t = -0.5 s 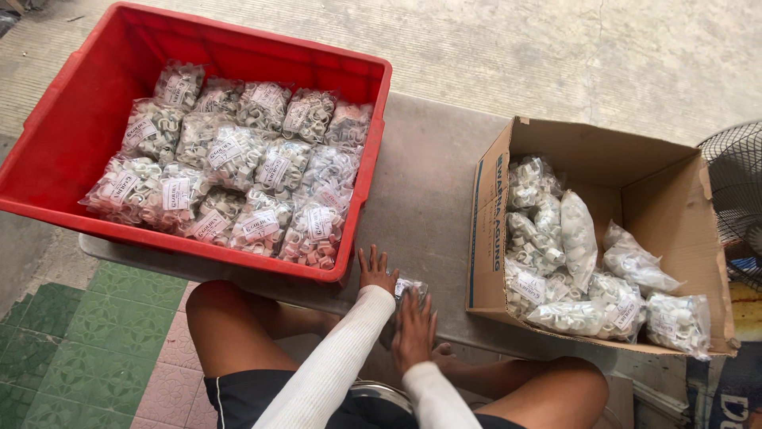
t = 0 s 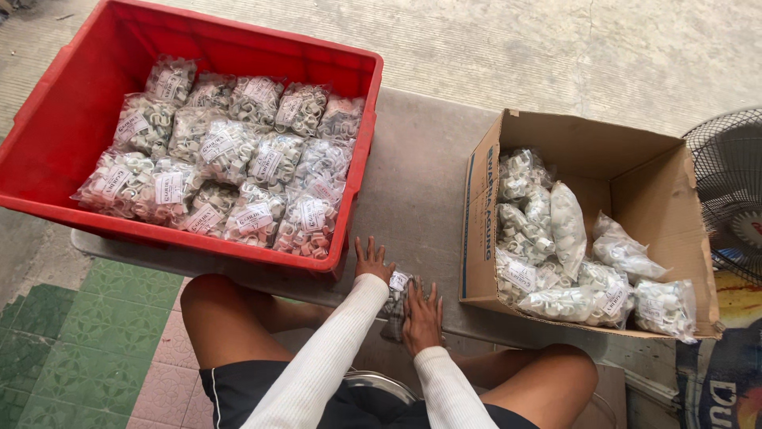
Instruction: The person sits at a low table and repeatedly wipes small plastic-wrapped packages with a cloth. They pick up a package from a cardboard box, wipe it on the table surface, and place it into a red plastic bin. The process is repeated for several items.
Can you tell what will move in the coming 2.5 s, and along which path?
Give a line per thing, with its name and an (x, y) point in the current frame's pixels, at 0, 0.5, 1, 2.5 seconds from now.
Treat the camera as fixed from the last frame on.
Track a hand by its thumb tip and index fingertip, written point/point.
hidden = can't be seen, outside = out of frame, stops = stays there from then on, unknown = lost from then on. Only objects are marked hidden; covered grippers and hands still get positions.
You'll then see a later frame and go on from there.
small plastic-wrapped package of clips: (396, 290) (389, 275) stops
dark checkered cloth: (394, 324) (414, 319) (390, 319) (396, 310)
right hand: (411, 316)/(410, 283) (437, 301)/(429, 285) (396, 306)/(399, 280) (407, 291)/(414, 262)

